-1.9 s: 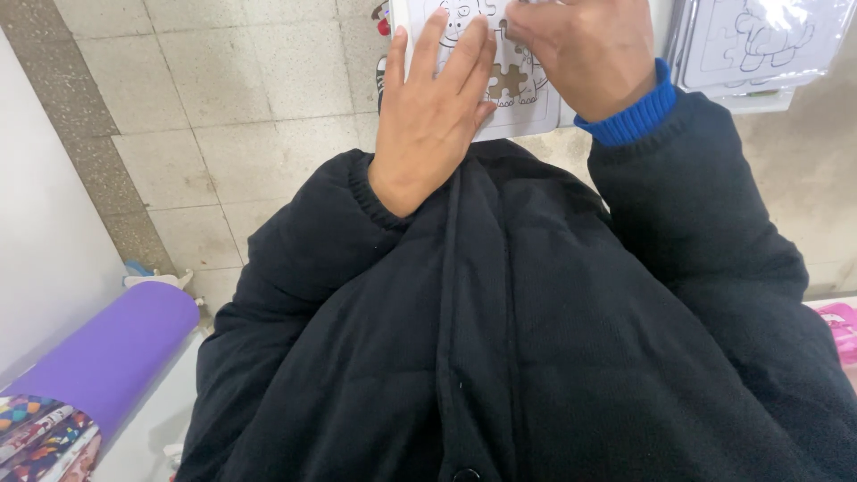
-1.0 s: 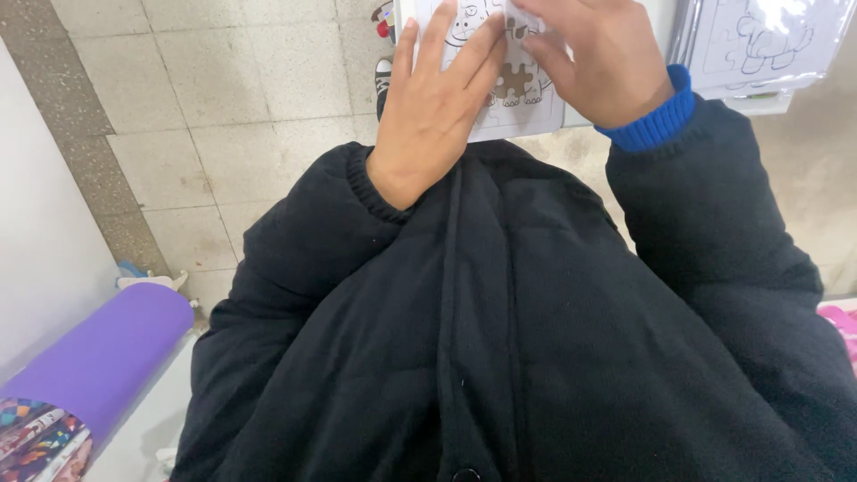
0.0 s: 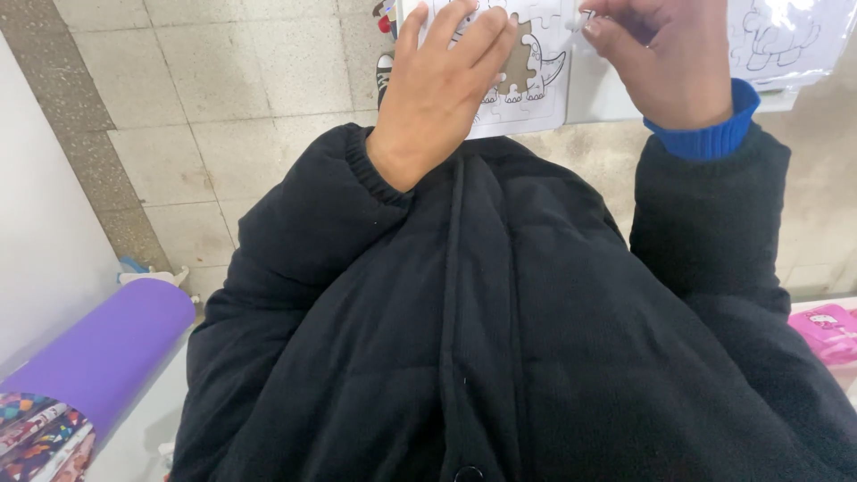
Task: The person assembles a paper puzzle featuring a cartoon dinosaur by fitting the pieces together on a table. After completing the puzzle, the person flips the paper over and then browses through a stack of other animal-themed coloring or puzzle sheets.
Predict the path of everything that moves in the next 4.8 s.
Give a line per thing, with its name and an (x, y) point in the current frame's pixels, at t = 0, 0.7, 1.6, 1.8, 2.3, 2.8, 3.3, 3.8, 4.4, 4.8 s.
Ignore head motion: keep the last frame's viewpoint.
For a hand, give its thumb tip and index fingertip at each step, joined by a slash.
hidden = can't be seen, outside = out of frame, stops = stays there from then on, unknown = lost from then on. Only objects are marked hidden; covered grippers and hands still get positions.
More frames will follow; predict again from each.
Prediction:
white jigsaw piece: (583, 20) (534, 69) (524, 63) (510, 69) (505, 69) (517, 65) (519, 88) (536, 49) (500, 63) (500, 67)
left hand: (491, 71)/(507, 21) (483, 93)/(501, 51) (483, 112)/(481, 77) (484, 112)/(480, 77) (483, 113)/(483, 79) (484, 113)/(484, 74) (510, 101)/(516, 57) (479, 88)/(485, 62) (484, 104)/(483, 61) (483, 105)/(482, 60)
right hand: (597, 29)/(594, 20) (553, 65)/(550, 46) (528, 64)/(522, 45) (523, 65)/(519, 48) (523, 63)/(515, 50) (541, 58)/(532, 48) (521, 72)/(522, 51) (542, 54)/(532, 28) (512, 60)/(504, 51) (512, 59)/(504, 53)

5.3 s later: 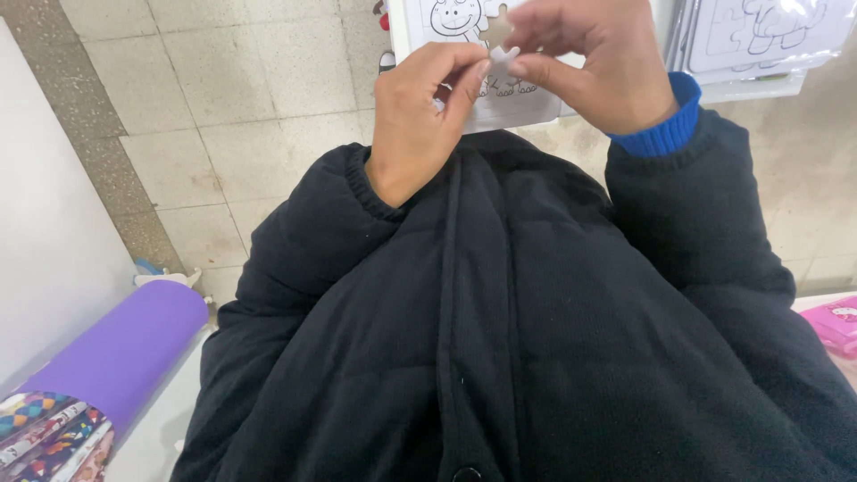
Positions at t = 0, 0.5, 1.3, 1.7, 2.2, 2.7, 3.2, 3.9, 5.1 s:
white jigsaw piece: hidden hidden (578, 5) (578, 5) (578, 5) outside (546, 9) (517, 19) (494, 11)
left hand: (485, 70)/(484, 57) (483, 92)/(485, 44) (478, 90)/(491, 53) (471, 108)/(477, 74) (475, 101)/(478, 54) (472, 99)/(483, 41) (474, 104)/(490, 52) stops
right hand: (522, 63)/(519, 35) (525, 52)/(518, 42) (518, 76)/(514, 61) (522, 106)/(512, 84) (518, 105)/(508, 68) (566, 15)/outside (549, 18)/outside (532, 17)/(527, 7) (522, 6)/outside

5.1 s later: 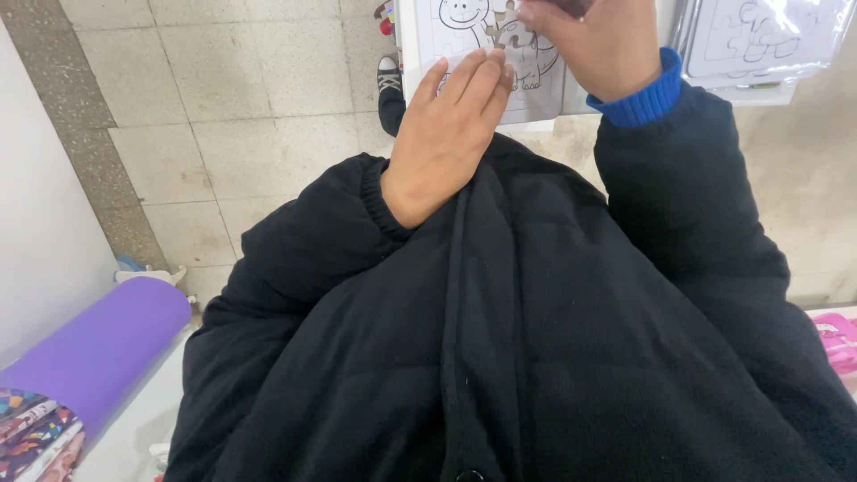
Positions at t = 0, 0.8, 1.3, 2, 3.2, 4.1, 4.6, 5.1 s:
dinosaur puzzle board: (489, 43) (489, 43) (489, 43) (489, 43) (519, 29) (517, 81) (693, 76) (695, 85)
left hand: (486, 111)/(504, 60) (484, 110)/(499, 62) (483, 109)/(499, 67) (479, 117)/(492, 62) (468, 122)/(485, 75) (487, 131)/(454, 61) (567, 42)/outside (547, 60)/(538, 31)
right hand: (531, 17)/(533, 7) (517, 41)/(515, 21) (523, 44)/(510, 27) (509, 154)/(529, 63) (485, 184)/(511, 34) (580, 89)/(608, 33) (721, 98)/(727, 70) (726, 110)/(728, 82)

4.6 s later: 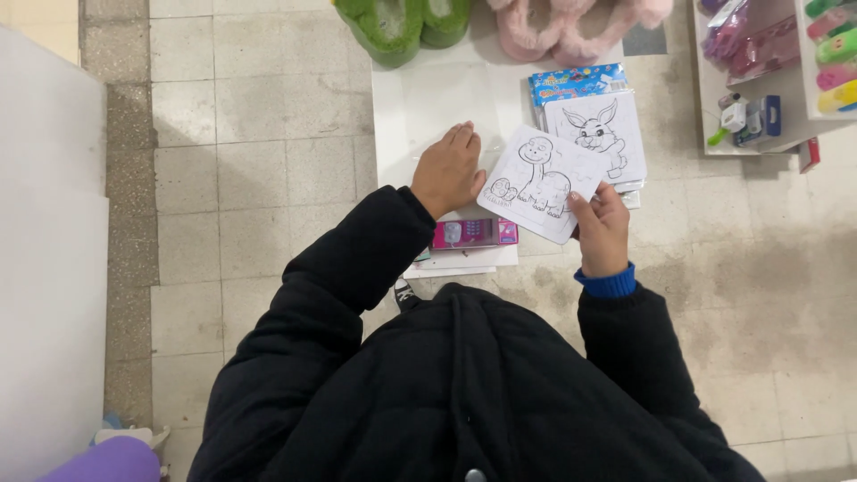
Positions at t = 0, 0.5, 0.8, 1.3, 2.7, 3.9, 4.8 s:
dinosaur puzzle board: (544, 183) (547, 188) (545, 189) (541, 171) (472, 164) stops
clear plastic sleeve: (442, 112) (442, 112) (437, 134) (431, 158) (447, 226) (436, 227) (399, 208)
left hand: (479, 171)/(474, 139) (471, 181)/(463, 166) (436, 177)/(438, 172) (453, 205)/(453, 191) (444, 229)/(441, 175) (445, 255)/(430, 226) (397, 228)/(340, 175)
right hand: (571, 196)/(573, 183) (575, 203)/(577, 190) (577, 201)/(579, 188) (576, 193)/(575, 170) (465, 212)/(467, 211) (499, 168)/(499, 164) (482, 209)/(477, 186)

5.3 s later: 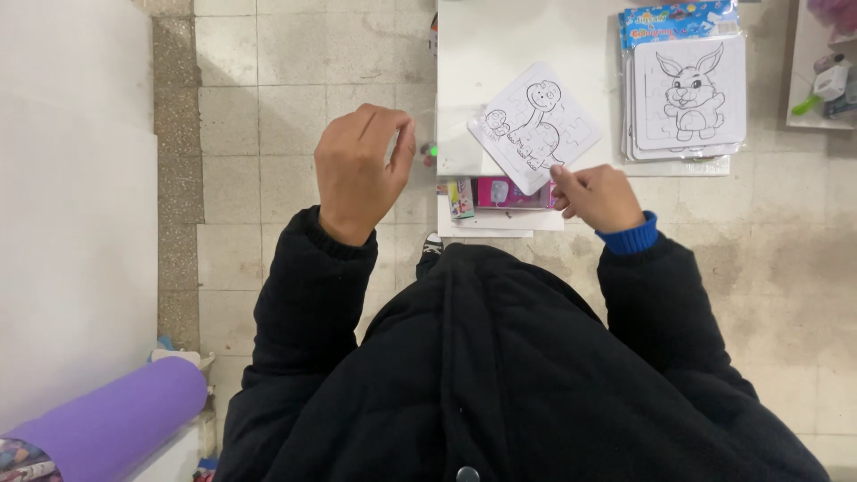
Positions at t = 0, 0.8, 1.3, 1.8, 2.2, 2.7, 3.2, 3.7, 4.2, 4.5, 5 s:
dinosaur puzzle board: (534, 129) (618, 143) (543, 188) (534, 166) (538, 146) (528, 131) (520, 121) (516, 126) (548, 145) (545, 170) (530, 169)
clear plastic sleeve: (422, 120) (483, 62) (479, 110) (465, 91) (462, 102) (461, 82) (474, 107) (488, 121) (530, 150) (531, 167) (516, 164)
left hand: (409, 126)/(403, 128) (498, 119)/(494, 112) (497, 133)/(494, 126) (489, 147)/(497, 128) (487, 150)/(500, 119) (488, 159)/(499, 117) (508, 159)/(496, 150) (526, 174)/(508, 175) (505, 155)/(479, 178) (445, 148)/(511, 136) (492, 171)/(496, 161)
right hand: (556, 166)/(558, 189) (626, 202)/(605, 216) (563, 231)/(551, 247) (552, 211)/(538, 225) (547, 193)/(537, 214) (540, 182)/(525, 199) (524, 183)/(510, 187) (524, 185)/(503, 198) (547, 194)/(580, 114) (555, 166)/(557, 155) (531, 187)/(559, 130)

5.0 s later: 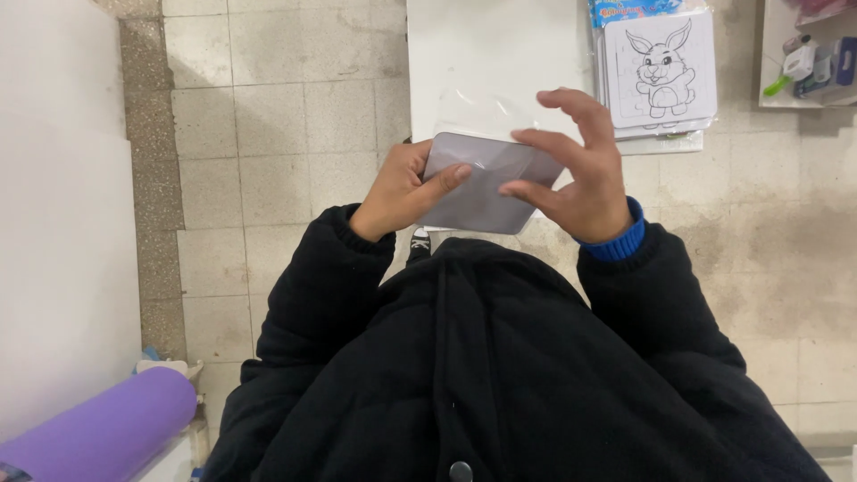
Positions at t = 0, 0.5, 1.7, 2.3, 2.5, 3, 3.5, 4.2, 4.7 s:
dinosaur puzzle board: (487, 183) (478, 194) (475, 217) (457, 215) (468, 210) (465, 163) (634, 77) (586, 92) hidden
clear plastic sleeve: (490, 166) (478, 190) (475, 214) (457, 213) (468, 210) (465, 163) (634, 77) (586, 92) hidden
left hand: (466, 174)/(471, 162) (472, 184)/(483, 174) (429, 181)/(439, 160) (432, 181)/(436, 157) (454, 188)/(457, 175) (426, 189)/(432, 169) (496, 255)/(503, 249) (340, 195)/(332, 151) (208, 189)/(166, 148)
right hand: (506, 190)/(530, 131) (490, 182)/(508, 178) (533, 195)/(535, 136) (526, 203)/(501, 188) (510, 184)/(517, 165) (567, 181)/(585, 193) (672, 105)/(667, 91) (370, 200)/(353, 141) (249, 180)/(210, 131)

